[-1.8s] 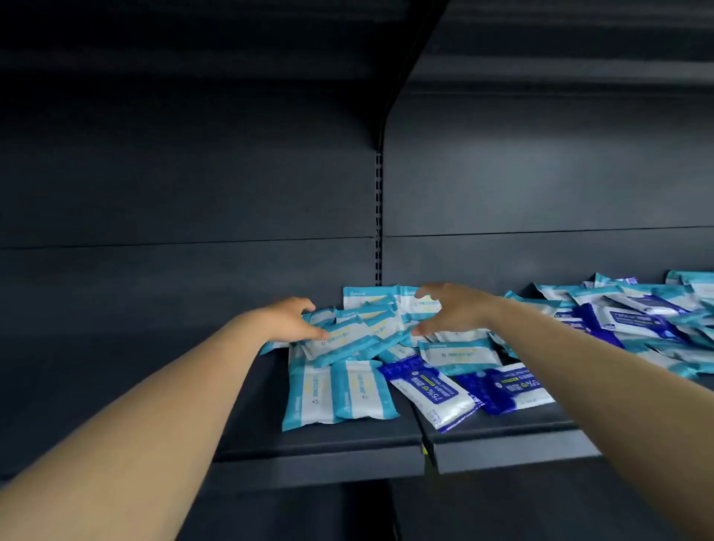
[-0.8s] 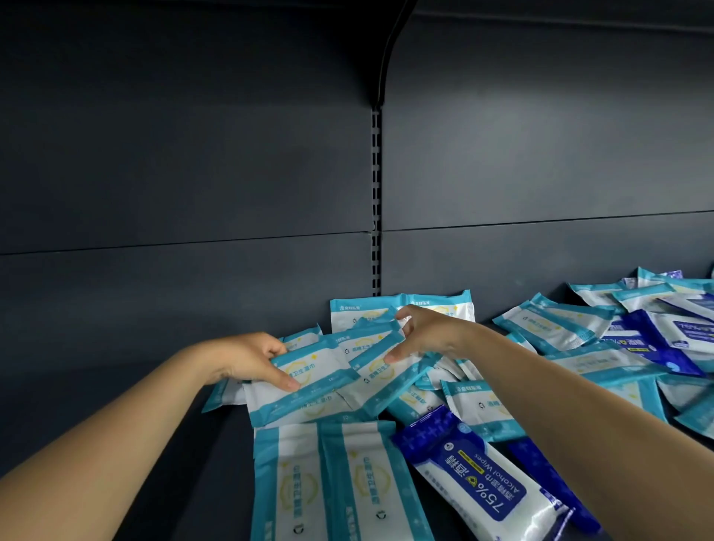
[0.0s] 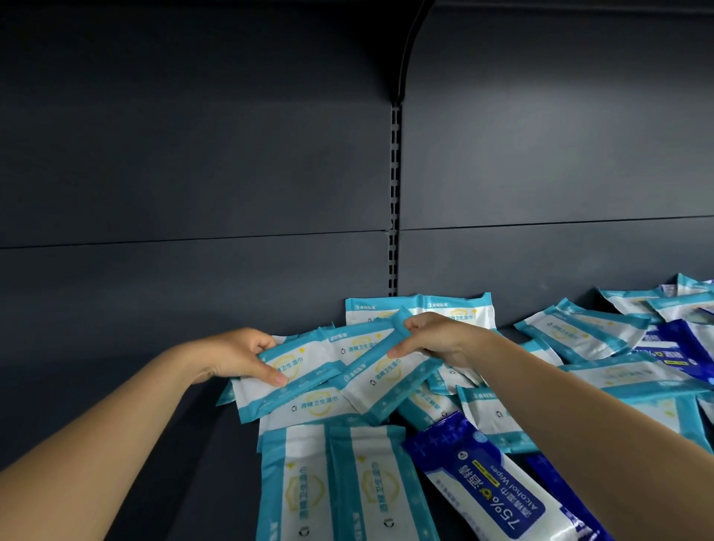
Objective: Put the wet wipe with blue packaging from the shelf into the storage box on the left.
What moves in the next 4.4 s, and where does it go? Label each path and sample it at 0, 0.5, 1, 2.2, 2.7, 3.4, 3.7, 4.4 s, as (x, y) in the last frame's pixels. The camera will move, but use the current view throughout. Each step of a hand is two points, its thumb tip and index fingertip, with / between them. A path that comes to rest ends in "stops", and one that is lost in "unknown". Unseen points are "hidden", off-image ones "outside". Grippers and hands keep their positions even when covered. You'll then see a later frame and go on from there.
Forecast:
light blue wet wipe pack: (288, 375) (290, 361) (375, 496) outside outside outside stops
pair of light blue wet wipe packs: (383, 361) (397, 350) (609, 486) outside outside outside stops
left hand: (287, 388)/(280, 373) (291, 370)/(283, 353) (372, 515)/(362, 469) outside outside outside outside unknown
right hand: (385, 362)/(393, 340) (410, 335)/(408, 326) (625, 438)/(598, 409) outside outside outside outside unknown

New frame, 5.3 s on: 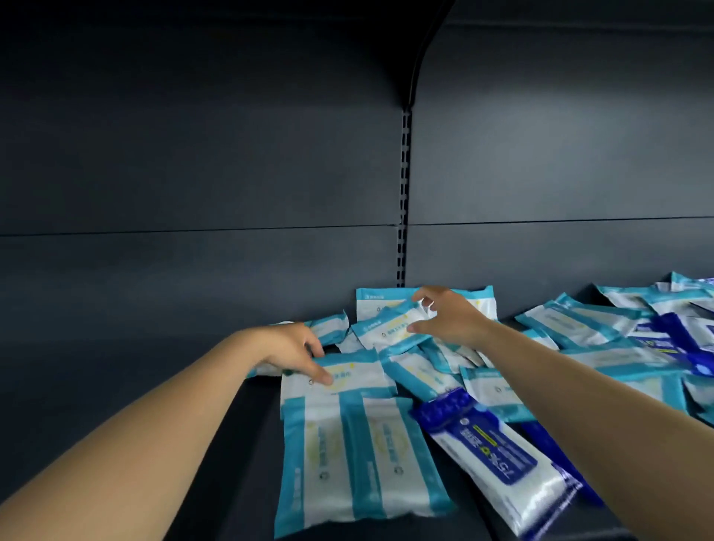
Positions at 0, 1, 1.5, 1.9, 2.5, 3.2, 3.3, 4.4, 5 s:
light blue wet wipe pack: (337, 378) (303, 359) (300, 349) (342, 348) outside outside outside outside outside
pair of light blue wet wipe packs: (393, 328) (386, 338) (391, 324) (536, 338) outside outside outside outside outside
left hand: (335, 382)/(324, 365) (303, 366)/(299, 360) (305, 359)/(290, 347) (338, 366)/(341, 347) outside outside outside outside unknown
right hand: (406, 329)/(412, 302) (383, 335)/(406, 313) (386, 320)/(411, 304) (540, 342)/(542, 320) outside outside outside outside unknown

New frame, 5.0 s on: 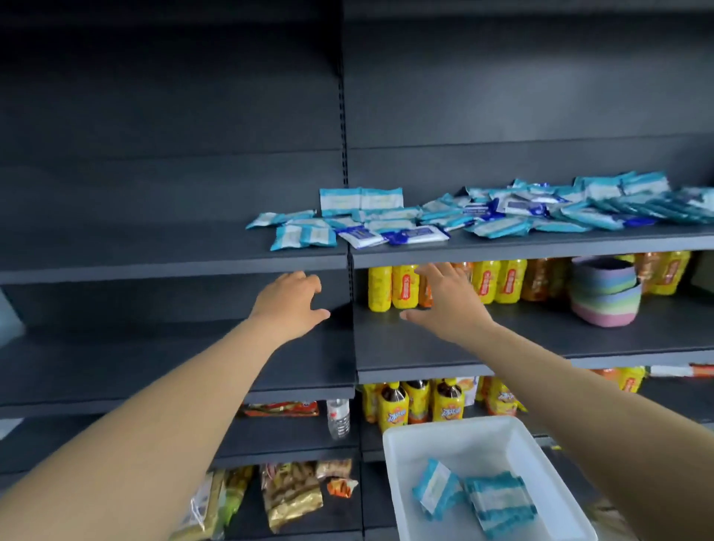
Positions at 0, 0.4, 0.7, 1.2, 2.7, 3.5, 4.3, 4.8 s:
light blue wet wipe pack: (288, 236) (288, 236) (288, 236) (292, 243) (359, 309) (447, 485) (438, 487) (438, 487)
light blue wet wipe pack: (319, 235) (319, 235) (319, 235) (326, 243) (442, 305) (514, 490) (502, 498) (502, 498)
left hand: (330, 306)/(321, 284) (257, 240)/(246, 227) (261, 221)/(251, 216) (295, 241)/(297, 235) (355, 308)/(351, 301) (448, 487)/(436, 484) (432, 464)/(412, 451) (375, 375)/(365, 349)
right hand: (400, 312)/(416, 265) (340, 239)/(357, 215) (313, 233)/(319, 215) (315, 241)/(320, 232) (446, 300)/(445, 295) (515, 486)/(522, 486) (489, 455)/(493, 434) (428, 372)/(427, 338)

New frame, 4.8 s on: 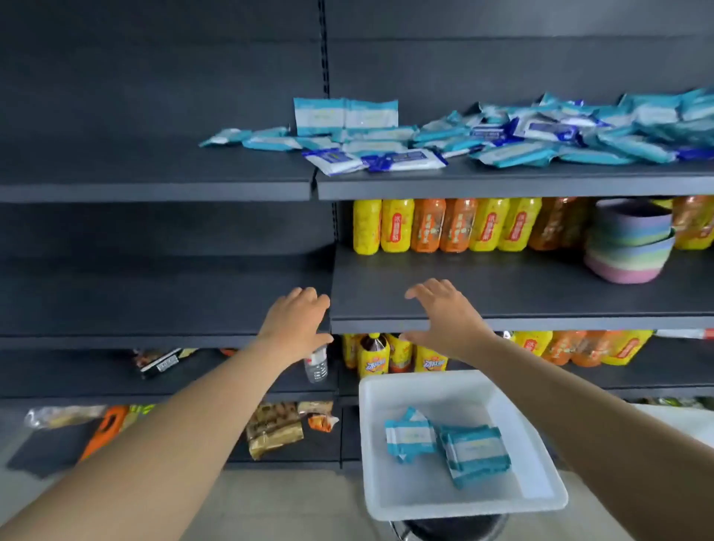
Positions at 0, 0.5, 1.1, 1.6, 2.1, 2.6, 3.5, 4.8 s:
light blue wet wipe pack: (225, 137) (225, 137) (227, 134) (235, 152) (219, 155) (214, 147) (279, 156) (414, 427)
pair of light blue wet wipe packs: (272, 143) (272, 143) (272, 143) (275, 148) (268, 135) (264, 138) (366, 157) (474, 439)
left hand: (336, 332)/(328, 300) (201, 155)/(188, 117) (228, 131)/(214, 127) (238, 141)/(216, 140) (222, 152)/(209, 150) (218, 148)/(213, 146) (275, 170)/(279, 158) (411, 429)/(403, 432)
right hand: (398, 333)/(403, 291) (288, 154)/(303, 109) (281, 138)/(292, 125) (280, 150)/(294, 146) (269, 131)/(282, 131) (265, 133)/(282, 135) (383, 156)/(380, 142) (476, 428)/(479, 425)

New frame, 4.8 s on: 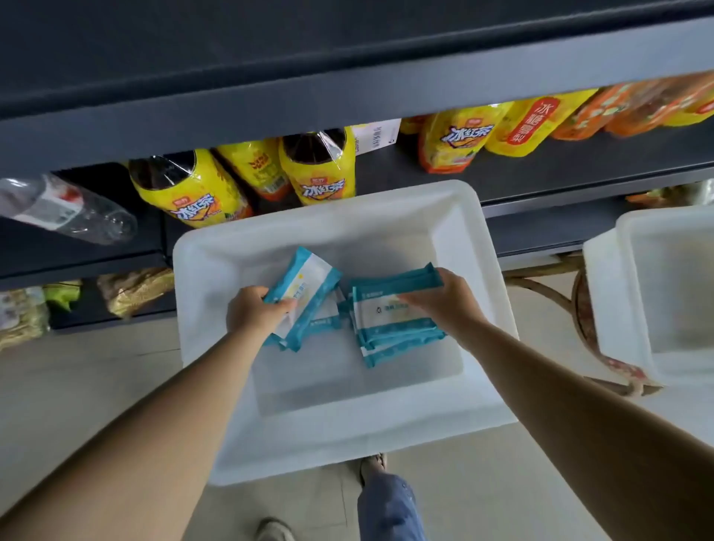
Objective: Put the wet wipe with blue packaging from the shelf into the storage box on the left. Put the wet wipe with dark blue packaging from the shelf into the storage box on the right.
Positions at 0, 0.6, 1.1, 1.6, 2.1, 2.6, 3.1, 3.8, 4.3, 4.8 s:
left hand: (294, 300)/(279, 308) (290, 297)/(261, 302) (126, 413)/(80, 339) unknown
right hand: (402, 292)/(409, 282) (400, 288)/(429, 249) (347, 417)/(399, 256) unknown

